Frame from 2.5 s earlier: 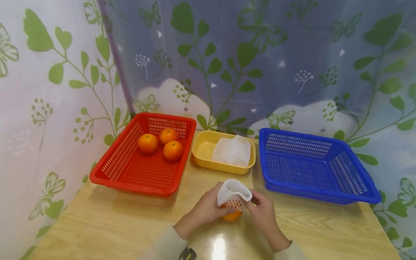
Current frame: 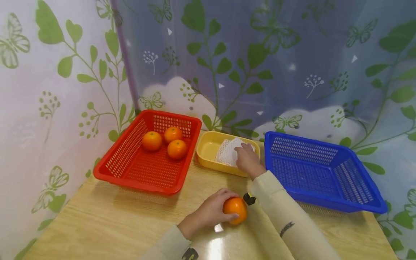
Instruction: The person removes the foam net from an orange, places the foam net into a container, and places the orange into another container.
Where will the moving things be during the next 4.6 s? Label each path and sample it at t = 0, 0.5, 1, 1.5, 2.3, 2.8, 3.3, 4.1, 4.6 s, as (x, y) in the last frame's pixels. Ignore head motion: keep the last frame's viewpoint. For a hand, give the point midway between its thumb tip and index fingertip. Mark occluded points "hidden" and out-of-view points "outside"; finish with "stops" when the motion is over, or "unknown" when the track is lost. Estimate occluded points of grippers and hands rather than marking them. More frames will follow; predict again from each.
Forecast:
orange: (235, 210) (235, 211) (235, 211) (235, 211) (235, 211) (232, 216) (223, 226) (206, 182) (194, 163)
white foam fruit net: (234, 151) (232, 152) (233, 152) (236, 152) (232, 151) (242, 148) (239, 153) stops
left hand: (238, 202) (237, 203) (237, 203) (236, 203) (236, 204) (234, 209) (225, 214) (204, 170) (188, 150)
right hand: (236, 154) (237, 154) (237, 153) (240, 148) (235, 145) (218, 146) (196, 153) (192, 160) unknown

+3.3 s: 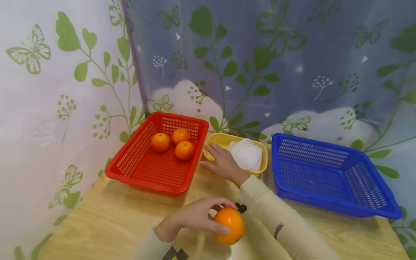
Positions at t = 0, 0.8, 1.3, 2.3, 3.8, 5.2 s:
orange: (229, 226) (212, 182) (201, 163) (179, 133) (164, 147) (162, 159)
left hand: (231, 214) (210, 170) (195, 151) (179, 123) (172, 144) (171, 148)

